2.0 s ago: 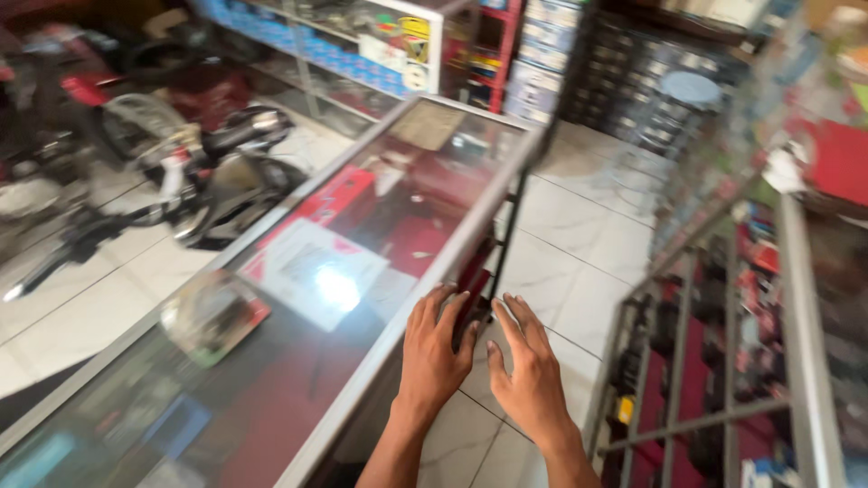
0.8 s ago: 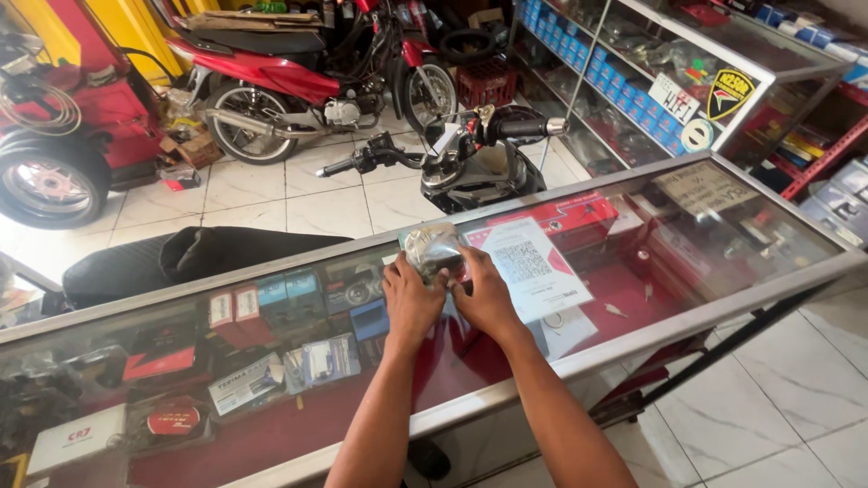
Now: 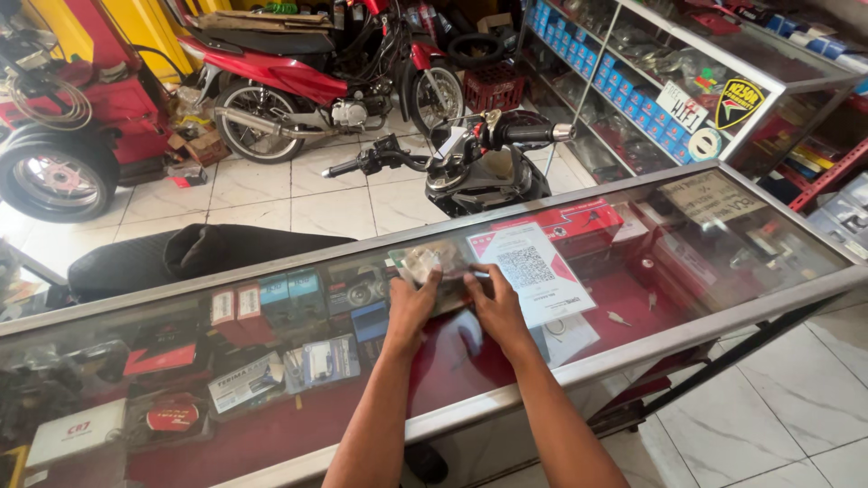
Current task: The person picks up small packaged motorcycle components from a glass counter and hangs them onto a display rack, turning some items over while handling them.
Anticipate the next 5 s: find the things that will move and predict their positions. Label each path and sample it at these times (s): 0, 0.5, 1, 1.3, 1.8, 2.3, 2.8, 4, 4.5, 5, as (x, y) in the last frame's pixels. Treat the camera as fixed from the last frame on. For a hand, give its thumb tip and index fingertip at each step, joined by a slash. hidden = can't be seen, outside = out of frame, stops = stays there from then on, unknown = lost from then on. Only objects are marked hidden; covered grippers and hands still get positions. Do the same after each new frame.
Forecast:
clear parts bag with green, white and red header: (434, 271) (491, 283) (583, 355) (610, 402) (703, 459) outside outside hidden hidden hidden
left hand: (438, 266)/(415, 277) (494, 299)/(469, 282) (529, 327)/(549, 316) (599, 346)/(592, 338) (687, 391)/(687, 381) outside outside outside unknown
right hand: (465, 277)/(470, 270) (513, 290)/(525, 275) (584, 365)/(615, 319) (606, 414)/(636, 362) (711, 469)/(751, 427) outside outside unknown

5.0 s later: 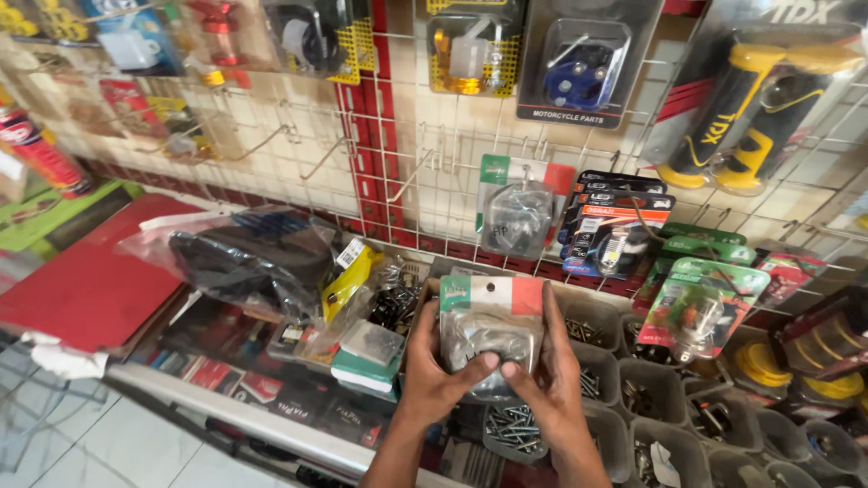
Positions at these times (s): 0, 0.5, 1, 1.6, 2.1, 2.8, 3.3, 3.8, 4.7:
clear parts bag with green, white and red header: (490, 336) (501, 300) (515, 250) (517, 244) (510, 235) (514, 228) stops
left hand: (494, 359)/(467, 299) (474, 312)/(428, 228) (479, 252)/(448, 161) (518, 164)/(525, 154) (512, 173)/(516, 158) (520, 171)/(516, 159) (500, 219)/(466, 171) (513, 229)/(480, 175) (500, 240)/(477, 196)
right hand: (505, 363)/(546, 290) (507, 323)/(567, 255) (519, 276)/(588, 199) (523, 260)/(588, 187) (511, 249)/(574, 190) (522, 249)/(575, 209) (516, 251)/(569, 209) (509, 251)/(563, 208) (507, 260)/(548, 224)

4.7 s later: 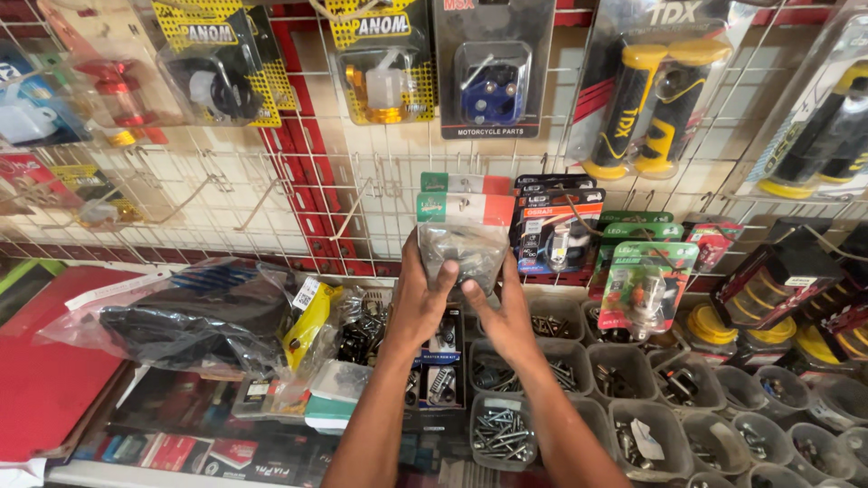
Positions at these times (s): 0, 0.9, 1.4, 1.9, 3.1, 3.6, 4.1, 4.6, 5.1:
left hand: (453, 265)/(425, 222) (452, 277)/(411, 234) (458, 318)/(406, 269) (462, 361)/(418, 305) outside/(406, 481) outside outside outside unknown
right hand: (464, 281)/(498, 238) (474, 292)/(509, 245) (473, 334)/(513, 284) (477, 370)/(488, 330) outside/(441, 487) outside outside outside unknown

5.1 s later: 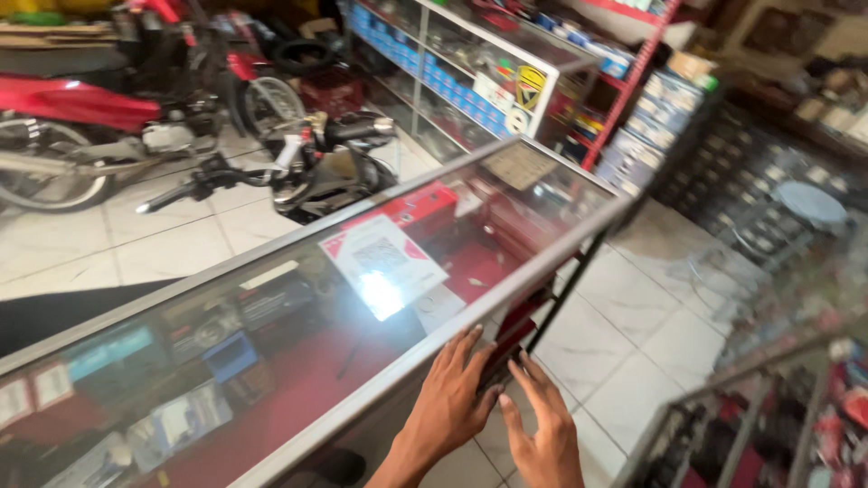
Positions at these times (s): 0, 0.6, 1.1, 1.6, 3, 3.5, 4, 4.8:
left hand: (495, 388)/(491, 343) (444, 400)/(427, 355) (366, 440)/(337, 398) outside unknown
right hand: (504, 397)/(514, 361) (457, 392)/(456, 356) (380, 414)/(372, 383) outside unknown

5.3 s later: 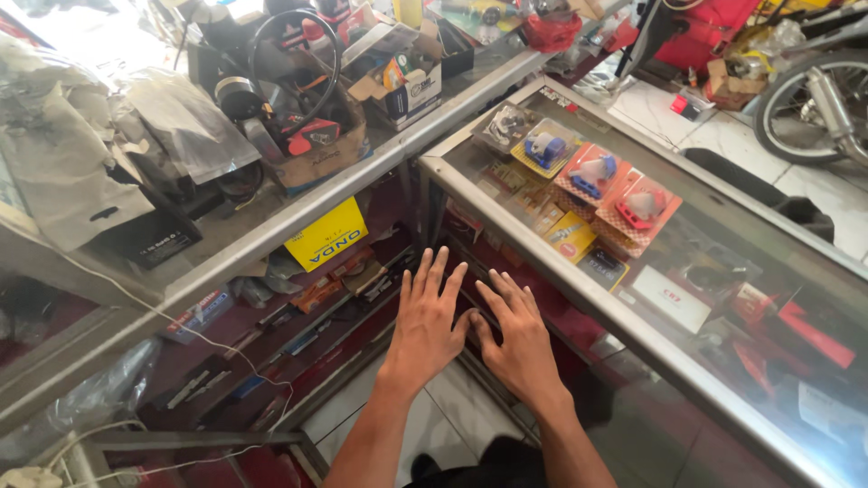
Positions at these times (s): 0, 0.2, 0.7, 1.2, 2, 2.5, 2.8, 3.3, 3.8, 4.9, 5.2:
black blister card with metal part: (505, 127) (505, 127) (505, 127) (505, 127) (510, 169) (513, 174) (504, 171) (551, 193) (613, 274) (757, 448) outside
left hand: (470, 313)/(461, 263) (467, 307)/(463, 256) (472, 285)/(474, 237) (475, 270)/(481, 219) (508, 188)/(487, 155) (516, 195)/(495, 164) (508, 194)/(500, 174) (532, 238)/(542, 199) (582, 266)/(589, 266) (736, 425)/(747, 444) outside
right hand: (476, 318)/(481, 282) (473, 310)/(478, 276) (479, 289)/(487, 255) (481, 274)/(493, 243) (480, 248)/(504, 223) (486, 248)/(516, 220) (485, 246)/(515, 220) (547, 258)/(578, 240) (605, 323)/(598, 314) outside/(740, 466) outside

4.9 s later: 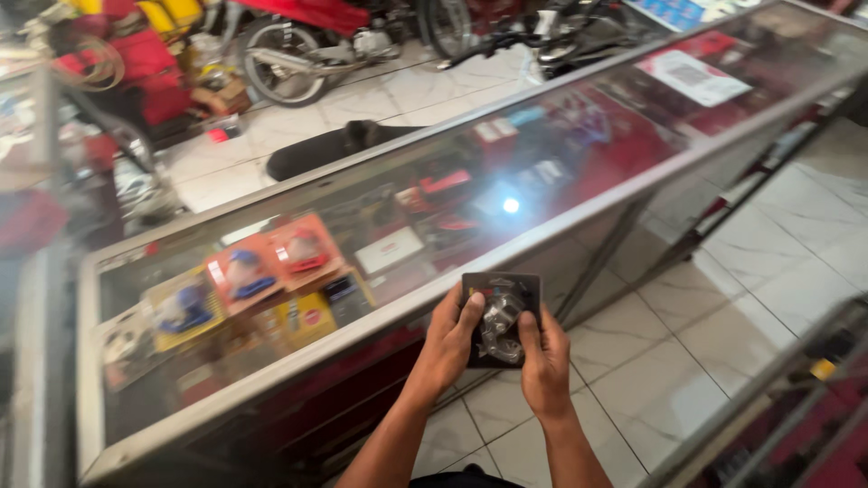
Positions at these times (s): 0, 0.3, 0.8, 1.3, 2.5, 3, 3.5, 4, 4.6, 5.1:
black blister card with metal part: (500, 319) (538, 333) (604, 351) (643, 388) outside outside outside outside outside outside
left hand: (478, 293)/(492, 286) (536, 297)/(533, 300) (621, 315)/(619, 323) (668, 374)/(658, 376) outside outside outside outside outside outside
right hand: (526, 314)/(505, 299) (563, 330)/(540, 315) (628, 361)/(610, 342) (676, 387)/(667, 388) outside outside outside outside outside outside

